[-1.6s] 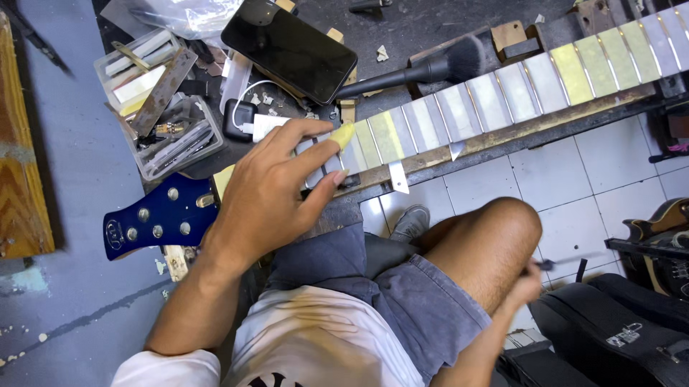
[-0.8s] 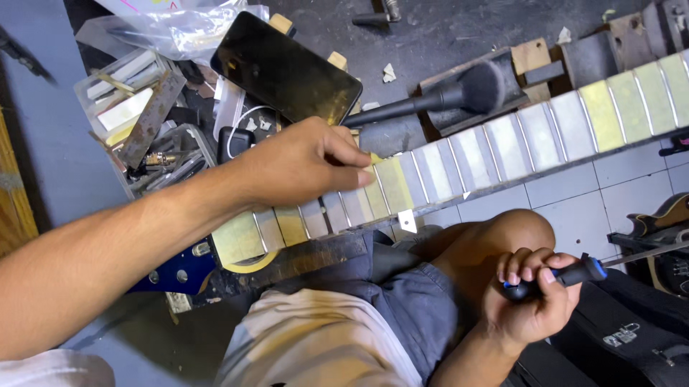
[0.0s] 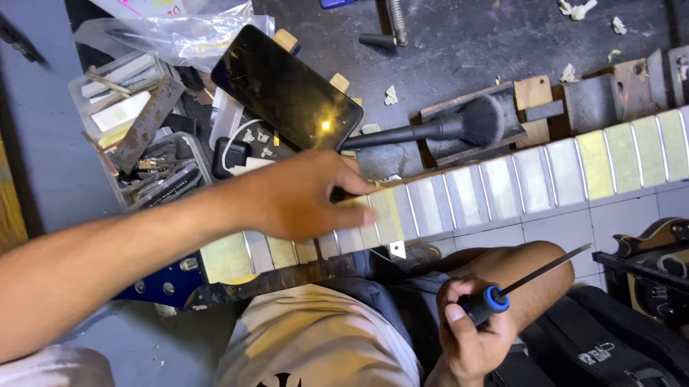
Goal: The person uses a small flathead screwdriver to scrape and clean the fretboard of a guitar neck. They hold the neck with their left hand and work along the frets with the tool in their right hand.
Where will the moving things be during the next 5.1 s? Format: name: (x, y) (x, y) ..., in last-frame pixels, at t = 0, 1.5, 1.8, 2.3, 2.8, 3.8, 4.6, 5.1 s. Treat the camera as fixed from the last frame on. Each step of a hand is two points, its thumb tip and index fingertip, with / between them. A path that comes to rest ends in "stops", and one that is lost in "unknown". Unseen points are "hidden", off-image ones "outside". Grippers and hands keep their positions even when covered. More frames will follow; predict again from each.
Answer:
thin metal file with black and blue handle: (497, 298) (401, 327) (395, 292) (397, 276) (385, 253) (401, 307) (383, 251) (388, 275)
left hand: (379, 228)/(376, 192) (328, 256)/(354, 243) (317, 253)/(360, 241) (345, 260)/(339, 200) (315, 252)/(349, 250) (304, 255)/(361, 232) (311, 262)/(344, 250) (316, 257)/(350, 249)
right hand: (454, 306)/(460, 289) (401, 364)/(397, 325) (388, 335)/(386, 300) (394, 330)/(409, 280) (387, 324)/(395, 268) (403, 369)/(400, 294) (379, 321)/(390, 260) (379, 331)/(388, 271)

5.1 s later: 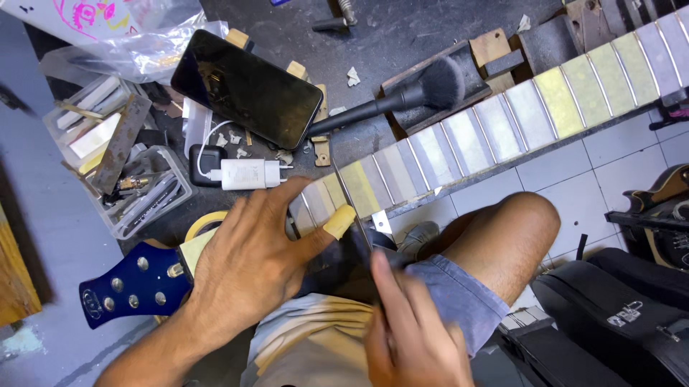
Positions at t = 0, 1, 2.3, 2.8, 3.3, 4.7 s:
thin metal file with black and blue handle: (372, 253) (384, 282) (376, 244) (363, 236) (360, 228) (399, 263)
left hand: (297, 245)/(329, 231) (295, 249)/(324, 234) (303, 256)/(330, 234) (307, 246)/(328, 235) (295, 243)/(332, 221) (309, 254)/(310, 246)
right hand: (371, 310)/(371, 249) (391, 328)/(380, 272) (382, 302)/(381, 253) (382, 301)/(376, 253) (363, 299)/(365, 237) (405, 307)/(414, 259)

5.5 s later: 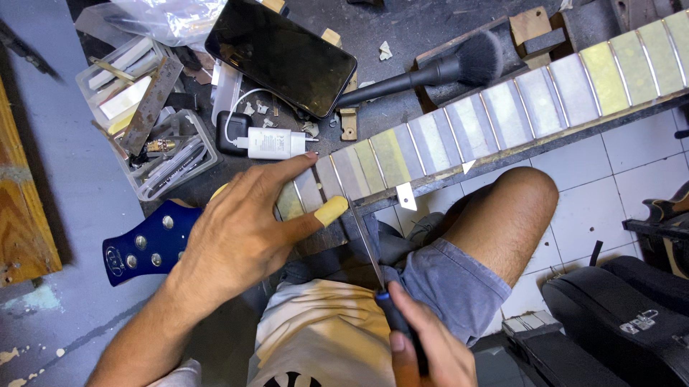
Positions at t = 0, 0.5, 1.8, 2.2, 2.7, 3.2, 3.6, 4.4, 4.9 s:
thin metal file with black and blue handle: (384, 297) (357, 233) (425, 255) (415, 284) (406, 244) (390, 199) (390, 193) (404, 255) (391, 216)
left hand: (315, 226)/(308, 214) (321, 232)/(308, 220) (323, 218)/(308, 215) (323, 209)/(362, 203) (347, 202)/(357, 192) (343, 203)/(351, 205) (340, 206)/(350, 208) (328, 207)/(365, 195) (339, 214)/(360, 196)
right hand: (398, 325)/(388, 283) (365, 295)/(372, 243) (441, 298)/(436, 249) (427, 320)/(426, 276) (431, 291)/(422, 248) (401, 276)/(402, 218) (399, 254)/(401, 191) (423, 304)/(410, 259) (391, 274)/(395, 227)

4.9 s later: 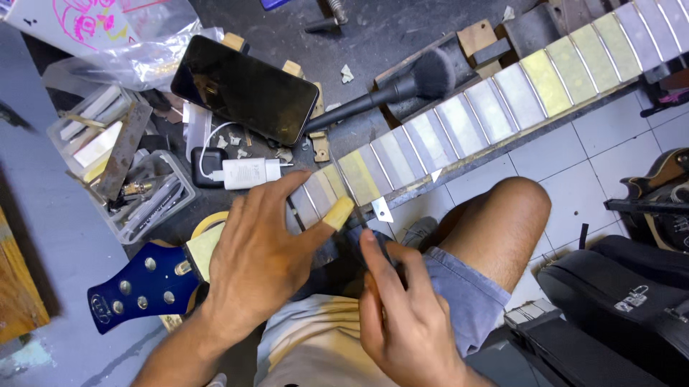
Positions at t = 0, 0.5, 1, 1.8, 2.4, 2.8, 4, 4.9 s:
thin metal file with black and blue handle: (366, 231) (397, 282) (366, 227) (380, 251) (370, 232) (376, 243) (389, 278) (390, 279)
left hand: (317, 235)/(335, 215) (303, 229)/(345, 209) (322, 230)/(331, 219) (324, 230)/(331, 221) (316, 229)/(337, 214) (316, 232)/(338, 214) (308, 228)/(327, 218) (299, 228)/(340, 218)
right hand: (374, 288)/(371, 242) (410, 318)/(400, 280) (377, 283)/(374, 237) (379, 297)/(377, 253) (387, 298)/(379, 250) (395, 305)/(385, 249) (427, 320)/(390, 282) (397, 320)/(393, 285)

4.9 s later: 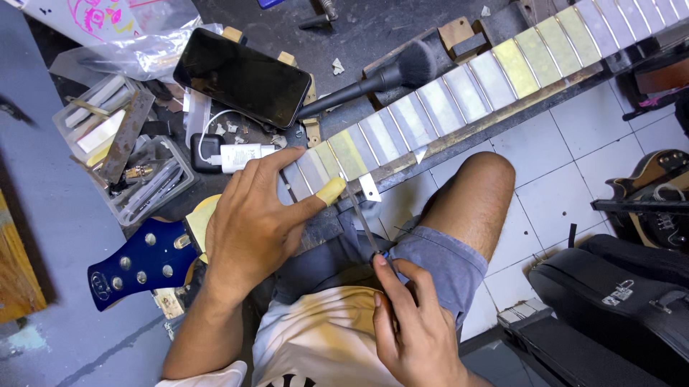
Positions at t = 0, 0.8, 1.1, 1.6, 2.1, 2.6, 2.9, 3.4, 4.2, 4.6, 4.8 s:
thin metal file with black and blue handle: (378, 256) (377, 244) (377, 245) (363, 216) (362, 210) (375, 240) (379, 251) (381, 249) (376, 251) (361, 209) (379, 250)
left hand: (293, 206)/(331, 195) (315, 196)/(338, 181) (324, 207)/(300, 163) (305, 202)/(329, 190) (304, 201)/(321, 182) (314, 199)/(332, 174) (311, 203)/(339, 183) (308, 205)/(331, 181) (300, 211)/(334, 185) (306, 199)/(334, 179) (300, 199)/(336, 177)
right hand: (385, 295)/(381, 260) (387, 293)/(377, 250) (378, 295)/(370, 250) (368, 277)/(366, 223) (363, 271)/(364, 213) (372, 283)/(369, 231) (393, 291)/(380, 255) (385, 294)/(371, 242) (378, 285)/(377, 254) (369, 260)/(365, 220) (398, 272)/(386, 243)

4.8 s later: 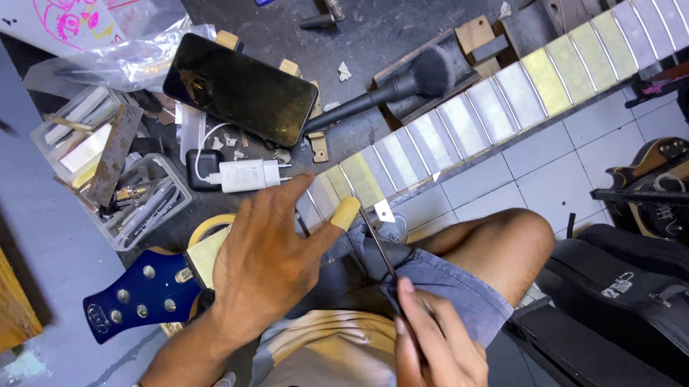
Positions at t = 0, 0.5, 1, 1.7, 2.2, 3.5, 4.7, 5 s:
thin metal file with black and blue handle: (397, 282) (393, 270) (385, 254) (394, 274) (397, 267) (402, 284) (376, 229) (387, 236)
left hand: (309, 224)/(349, 203) (312, 235)/(345, 209) (320, 224)/(345, 203) (327, 235)/(339, 209) (323, 226)/(352, 205) (302, 228)/(350, 205) (309, 231)/(345, 205) (319, 225)/(328, 220)
right hand: (417, 306)/(405, 275) (400, 311)/(395, 276) (384, 299)/(384, 255) (399, 312)/(396, 278) (394, 303)/(393, 266) (422, 313)/(411, 279) (391, 279)/(388, 234) (405, 281)/(402, 237)

